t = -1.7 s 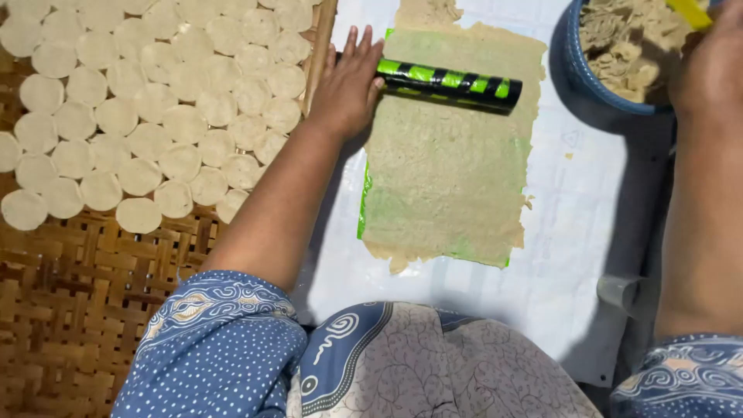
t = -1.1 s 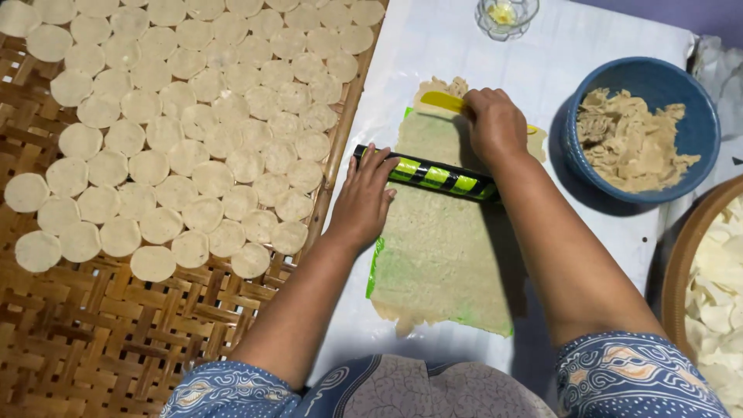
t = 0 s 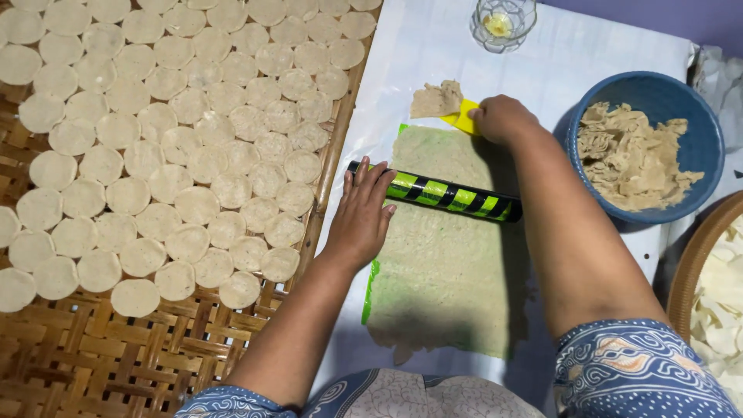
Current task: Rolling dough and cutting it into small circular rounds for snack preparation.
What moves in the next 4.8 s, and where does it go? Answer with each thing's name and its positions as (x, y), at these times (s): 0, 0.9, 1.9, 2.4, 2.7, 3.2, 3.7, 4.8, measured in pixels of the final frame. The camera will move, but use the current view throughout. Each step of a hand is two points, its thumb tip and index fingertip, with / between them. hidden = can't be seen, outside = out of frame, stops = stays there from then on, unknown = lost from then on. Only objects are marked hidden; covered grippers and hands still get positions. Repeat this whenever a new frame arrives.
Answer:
green and black striped rolling pin: (434, 193) (442, 187) (355, 244) (342, 259) (347, 263) (334, 265) (338, 269) (429, 290)
yellow plastic spatula: (469, 117) (625, 276) (421, 350) (487, 348) (447, 341) (430, 323) (410, 288) (590, 351)
ragged beige dough scrap: (437, 100) (592, 233) (581, 249) stops
left hand: (392, 204)/(393, 170) (411, 201)/(405, 168) (347, 297)/(346, 297) (363, 319)/(342, 310) (366, 320)/(348, 314) (354, 318)/(341, 319) (356, 318)/(342, 318) (387, 289)/(387, 256)
right hand: (479, 113)/(482, 118) (629, 265)/(630, 274) (422, 339)/(421, 338) (496, 348)/(496, 342) (454, 340)/(460, 340) (441, 326)/(440, 327) (424, 288)/(429, 298) (438, 307)/(436, 274)

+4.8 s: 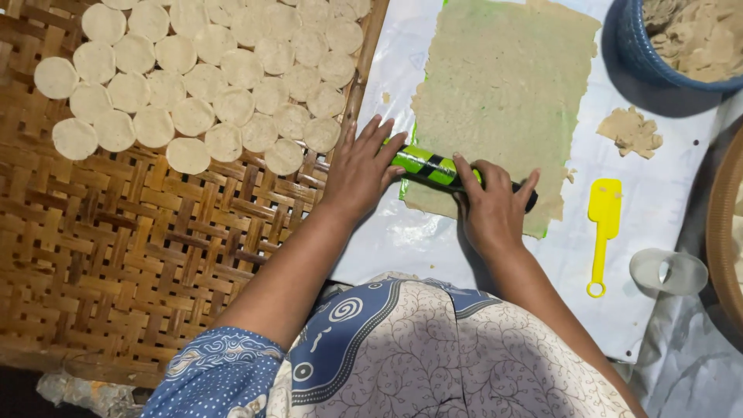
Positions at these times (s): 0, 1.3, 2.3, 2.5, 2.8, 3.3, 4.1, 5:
green and black striped rolling pin: (447, 173) (435, 178) (445, 174) (453, 132) (456, 133) (450, 176) (451, 227) (441, 181)
left hand: (404, 169)/(406, 135) (397, 130)/(394, 95) (414, 174)/(400, 129) (433, 90)/(419, 54) (434, 86)/(425, 44) (401, 174)/(408, 142) (406, 236)/(418, 202) (408, 152)/(400, 117)
right hand: (454, 194)/(455, 158) (464, 149)/(485, 118) (457, 195)/(486, 157) (481, 112)/(508, 79) (485, 107)/(516, 70) (508, 192)/(500, 155) (494, 255)/(510, 221) (465, 182)/(498, 145)

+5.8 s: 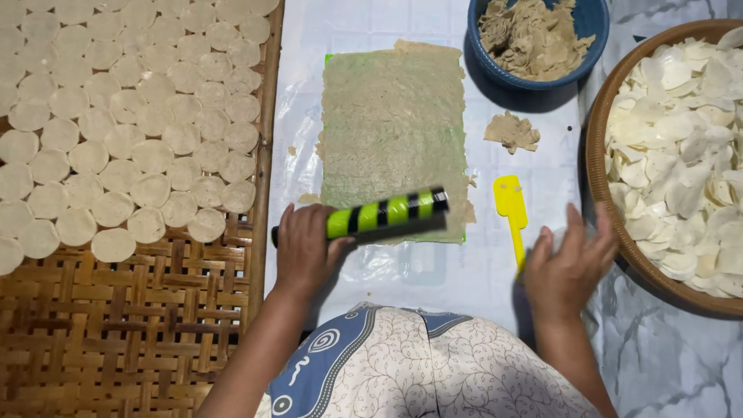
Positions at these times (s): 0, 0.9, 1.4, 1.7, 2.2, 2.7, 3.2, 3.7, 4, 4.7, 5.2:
green and black striped rolling pin: (362, 218) (301, 152) (299, 156) (300, 157) (304, 155) (304, 154) (306, 147) (304, 139) (302, 135) (302, 142) (302, 148)
translucent plastic round cutter: hidden (474, 216) (447, 213) (440, 216) (440, 208) (441, 202) (442, 206) (442, 206) (442, 206) (443, 202) (453, 173)
blue bowl of dough: (537, 35) (537, 35) (537, 35) (537, 35) (537, 35) (537, 35) (528, 13) outside outside stops
left hand: (356, 239)/(333, 212) (321, 215)/(289, 182) (322, 218)/(297, 189) (321, 217)/(298, 188) (323, 213)/(302, 184) (325, 212)/(304, 184) (324, 210)/(304, 179) (320, 204)/(297, 172) (318, 202)/(297, 170) (322, 206)/(300, 177) (324, 209)/(301, 180)
right hand: (550, 228)/(571, 207) (473, 235)/(473, 230) (452, 233)/(449, 228) (428, 208)/(447, 182) (426, 199)/(440, 199) (419, 189)/(441, 189) (536, 67)/(519, 82) (541, 8)/(519, 12) (493, 31)/(492, 32) (425, 205)/(439, 191) (442, 164)/(461, 151)

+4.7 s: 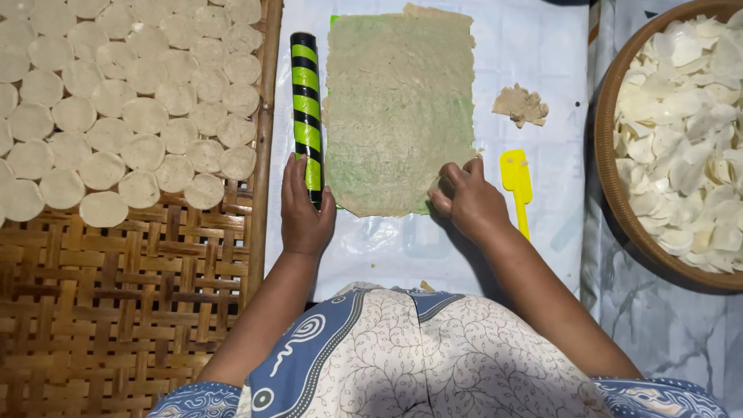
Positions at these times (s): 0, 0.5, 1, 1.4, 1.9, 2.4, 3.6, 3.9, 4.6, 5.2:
translucent plastic round cutter: (449, 190) (461, 161) (449, 159) (446, 157) (453, 125) (448, 126) (447, 90) (446, 93) (451, 56) (449, 61)
left hand: (325, 188)/(304, 157) (326, 192)/(304, 161) (326, 191)/(304, 161) (326, 193)/(306, 162) (323, 188)/(328, 170) (327, 192)/(322, 165) stops
right hand: (431, 193)/(446, 179) (452, 151)/(472, 138) (432, 153)/(452, 144) (431, 150)/(452, 142) (444, 111)/(461, 104) (432, 118)/(452, 110) (432, 74)/(455, 72) (429, 80)/(452, 76) (433, 43)/(458, 41) (434, 47)/(457, 44)

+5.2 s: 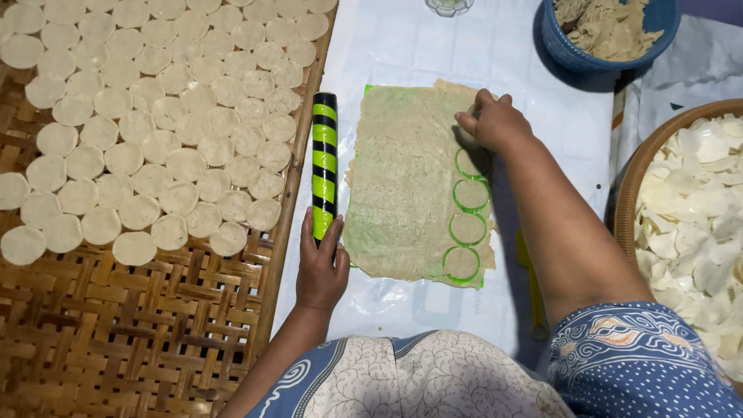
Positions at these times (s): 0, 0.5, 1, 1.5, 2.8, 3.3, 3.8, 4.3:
translucent plastic round cutter: (471, 125) (450, 95) (449, 100) (451, 119) (447, 157) (440, 170) (443, 173) (437, 205)
right hand: (458, 113)/(480, 111) (435, 83)/(456, 83) (433, 87)/(456, 86) (441, 97)/(457, 100) (439, 136)/(453, 137) (422, 161)/(440, 155) (432, 155)/(448, 153) (419, 194)/(438, 188)

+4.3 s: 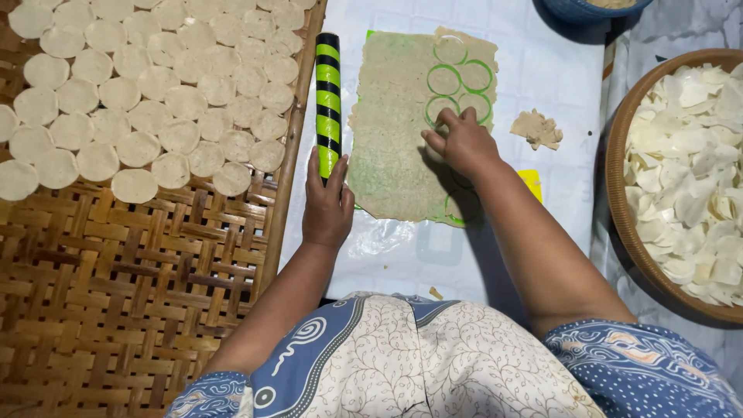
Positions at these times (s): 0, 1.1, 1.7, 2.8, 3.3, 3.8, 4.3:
translucent plastic round cutter: (440, 145) (439, 172) (430, 179) (397, 196) (397, 194) (398, 162) (395, 160)
right hand: (423, 132)/(440, 128) (430, 158)/(441, 153) (415, 170)/(431, 162) (381, 197)/(395, 183) (383, 185)/(395, 177) (382, 159)/(397, 146) (381, 158)/(393, 147)

